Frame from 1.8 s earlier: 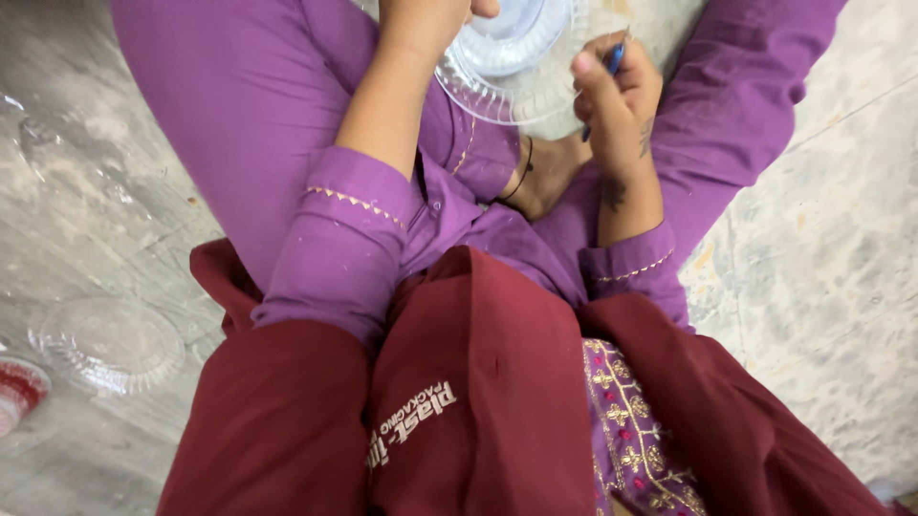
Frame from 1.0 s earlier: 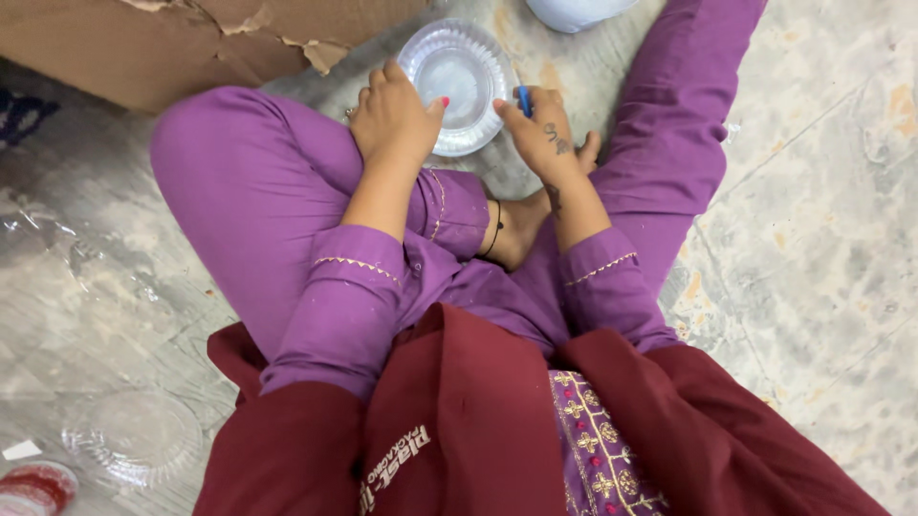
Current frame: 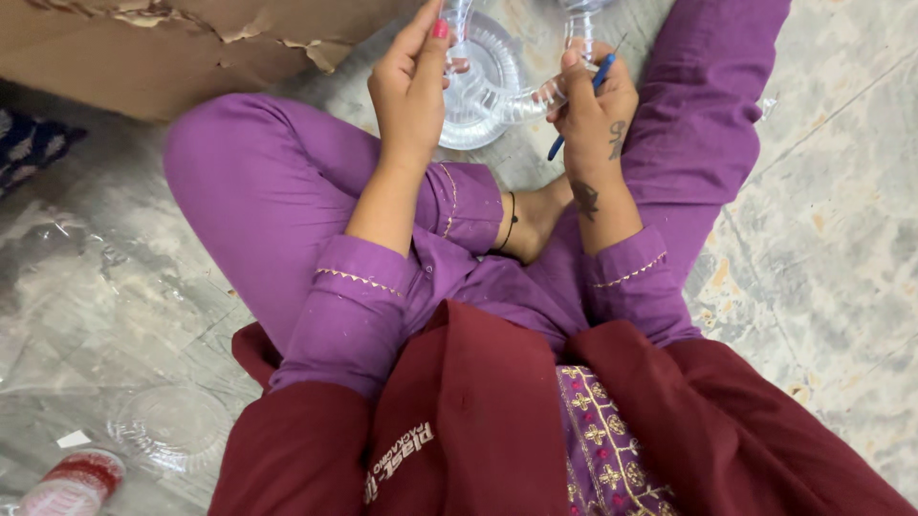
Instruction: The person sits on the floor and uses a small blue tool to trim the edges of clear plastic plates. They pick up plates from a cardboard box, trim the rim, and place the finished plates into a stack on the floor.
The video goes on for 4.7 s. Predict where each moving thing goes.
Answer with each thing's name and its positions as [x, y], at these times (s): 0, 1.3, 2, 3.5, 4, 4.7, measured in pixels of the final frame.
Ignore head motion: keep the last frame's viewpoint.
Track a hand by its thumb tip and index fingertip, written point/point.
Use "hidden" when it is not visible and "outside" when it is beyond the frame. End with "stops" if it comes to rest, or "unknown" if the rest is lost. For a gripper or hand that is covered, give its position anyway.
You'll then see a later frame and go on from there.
small blue trimming knife: [591, 89] [582, 99] [566, 114] [558, 106] [560, 117] [553, 119]
clear plastic plate: [516, 50] [519, 160] [511, 150] [503, 145] [499, 144] [488, 154]
left hand: [439, 37]/outside [502, 95]/[502, 97] [487, 80]/[487, 90] [479, 81]/[480, 89] [477, 76]/[477, 84] [474, 84]/[475, 89]
right hand: [572, 54]/[569, 49] [610, 57]/[537, 95] [573, 78]/[556, 126] [580, 71]/[554, 104] [563, 194]/[535, 121] [530, 209]/[547, 131]

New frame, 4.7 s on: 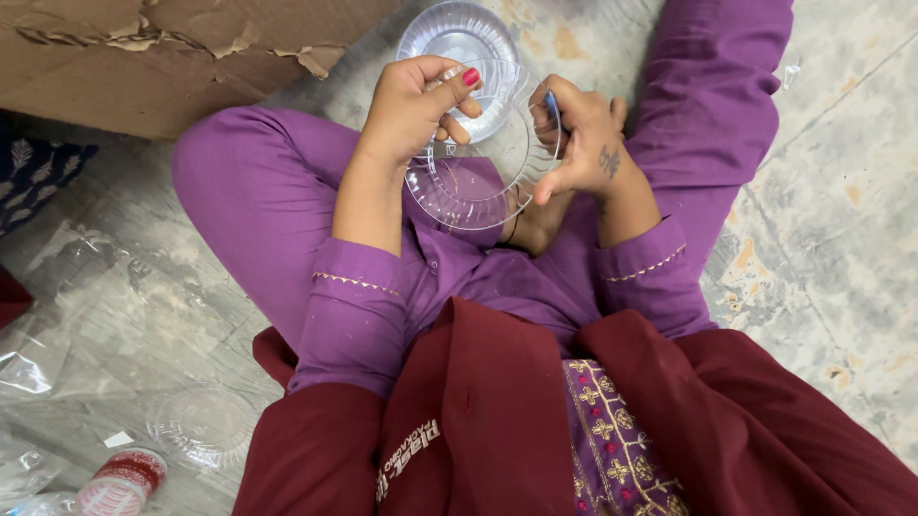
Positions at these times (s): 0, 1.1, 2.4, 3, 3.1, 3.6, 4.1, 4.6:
small blue trimming knife: [552, 106] hidden hidden [533, 123] [530, 124] [525, 126] [527, 120] [520, 120]
clear plastic plate: [480, 148] [458, 157] [453, 160] [461, 169] [461, 171] [457, 172] [456, 169] [454, 165]
left hand: [471, 77]/[473, 82] [456, 79]/[463, 87] [499, 90]/[434, 105] [506, 98]/[436, 110] [507, 98]/[437, 110] [504, 97]/[436, 109] [499, 97]/[428, 107] [499, 96]/[427, 108]
right hand: [534, 200]/[548, 120] [544, 84]/[531, 126] [570, 88]/[553, 127] [521, 219]/[532, 129] [520, 221]/[529, 132] [511, 220]/[524, 136] [504, 213]/[531, 128] [502, 204]/[519, 126]

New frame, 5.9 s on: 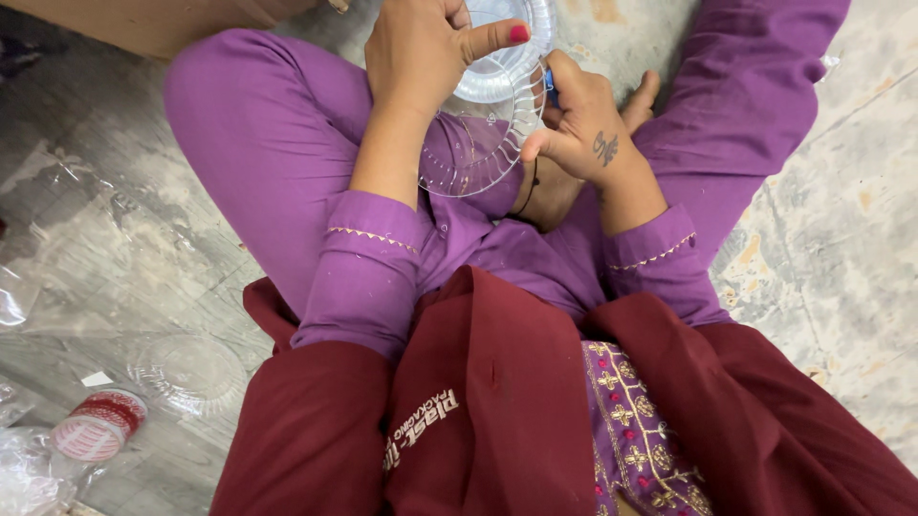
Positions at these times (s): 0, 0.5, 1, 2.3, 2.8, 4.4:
clear plastic plate: [470, 119] [471, 113] [466, 108] [475, 91] [471, 84] [481, 64]
left hand: [525, 36]/[448, 53] [521, 22]/[440, 48] [513, 18]/[430, 39] [506, 7]/[435, 28] [473, 2]/[424, 22] unknown
right hand: [524, 153]/[541, 84] [528, 148]/[554, 89] [525, 128]/[554, 98] [509, 165]/[556, 78] [512, 138]/[554, 86] [482, 146]/[567, 69]

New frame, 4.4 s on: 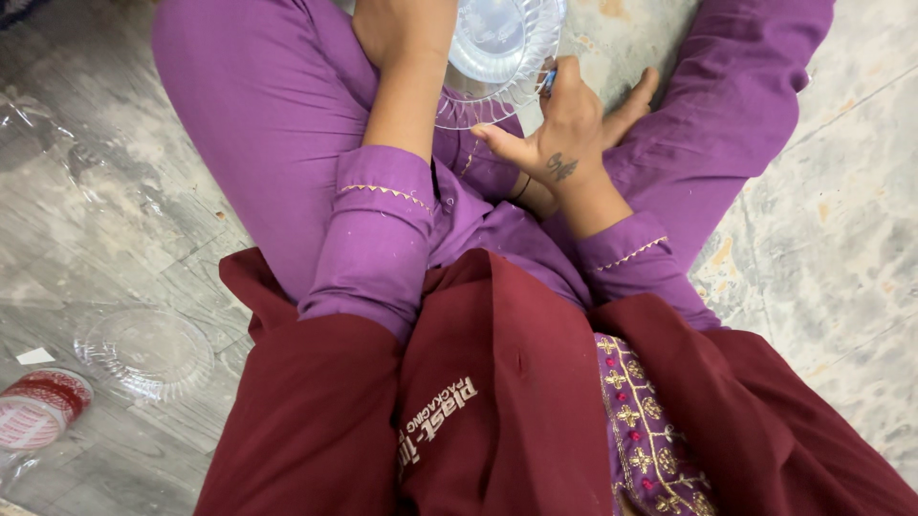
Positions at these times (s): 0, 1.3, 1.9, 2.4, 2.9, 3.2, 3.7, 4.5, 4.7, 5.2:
small blue trimming knife: [548, 82] [565, 81] [644, 15] [545, 29] outside [609, 29] [603, 45] [581, 60] hidden hidden
clear plastic plate: [480, 46] [497, 8] outside stops
clear plastic plate: [495, 22] [495, 22] [495, 22] [486, 0] outside outside outside [491, 92] [482, 91] [474, 89]
right hand: [476, 132]/[568, 60] [544, 64]/[556, 68] outside [517, 36]/[550, 12] outside outside outside/[586, 11] [586, 24]/[548, 39] [571, 35]/[543, 63] [562, 48]/[538, 82]

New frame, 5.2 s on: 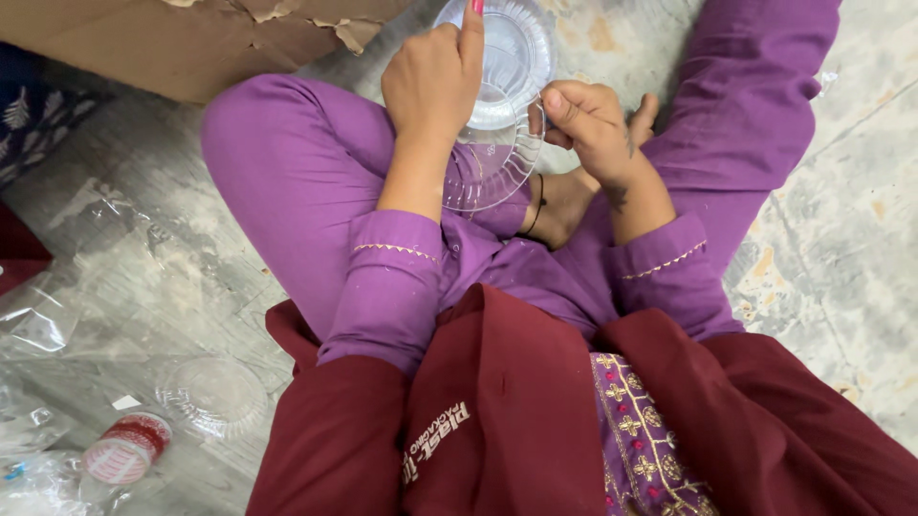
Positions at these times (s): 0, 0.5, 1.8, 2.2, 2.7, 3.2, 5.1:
small blue trimming knife: hidden hidden hidden [537, 120] [540, 126] [539, 131] [548, 84]
clear plastic plate: [476, 138] [485, 146] [464, 136] [470, 136] [470, 138] [470, 135] [509, 125]
left hand: [475, 9]/[457, 56] [501, 24]/[474, 62] [485, 15]/[461, 60] [487, 7]/[463, 65] [493, 10]/[468, 71] [486, 13]/[458, 66] [505, 64]/[491, 48]
right hand: [554, 90]/[539, 121] [548, 87]/[535, 103] [538, 109]/[527, 127] [496, 192]/[530, 117] [490, 198]/[537, 115] [476, 197]/[529, 131] [561, 93]/[549, 52]

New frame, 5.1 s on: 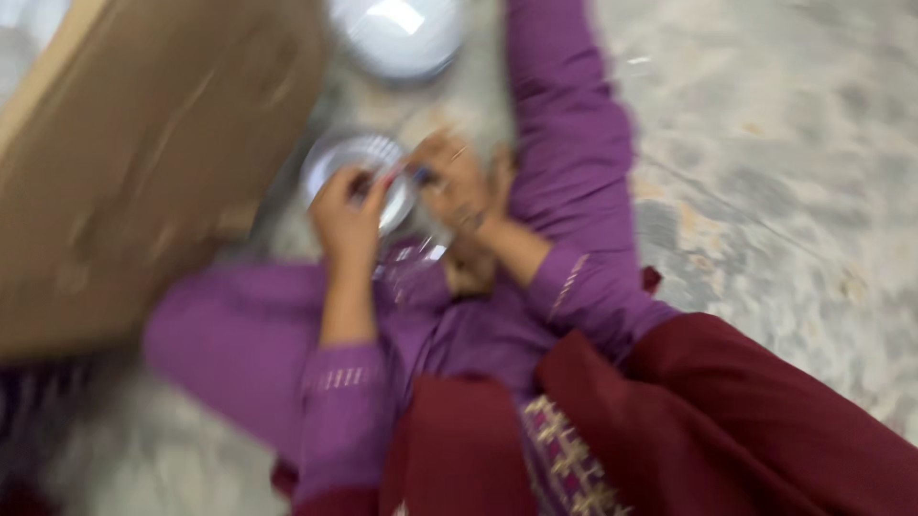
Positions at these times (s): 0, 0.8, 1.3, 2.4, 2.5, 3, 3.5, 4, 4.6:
small blue trimming knife: [423, 176] [448, 141] [422, 162] hidden hidden [435, 132] [445, 172] [447, 168] hidden
clear plastic plate: [406, 222] [401, 168] [400, 176] [428, 156] [439, 142] [406, 180] [401, 188] [408, 172] [408, 168]
left hand: [384, 178]/[367, 172] [368, 156]/[354, 166] [396, 167]/[386, 171] [404, 169]/[396, 177] [402, 169]/[392, 173] [378, 159]/[379, 148] [382, 161]/[379, 142] stops
right hand: [437, 177]/[411, 155] [434, 143]/[432, 118] [421, 166]/[421, 137] [449, 129]/[452, 109] [456, 118]/[455, 107] [434, 136]/[432, 118] [425, 168]/[400, 152] [429, 163]/[404, 142] [435, 153]/[416, 133]

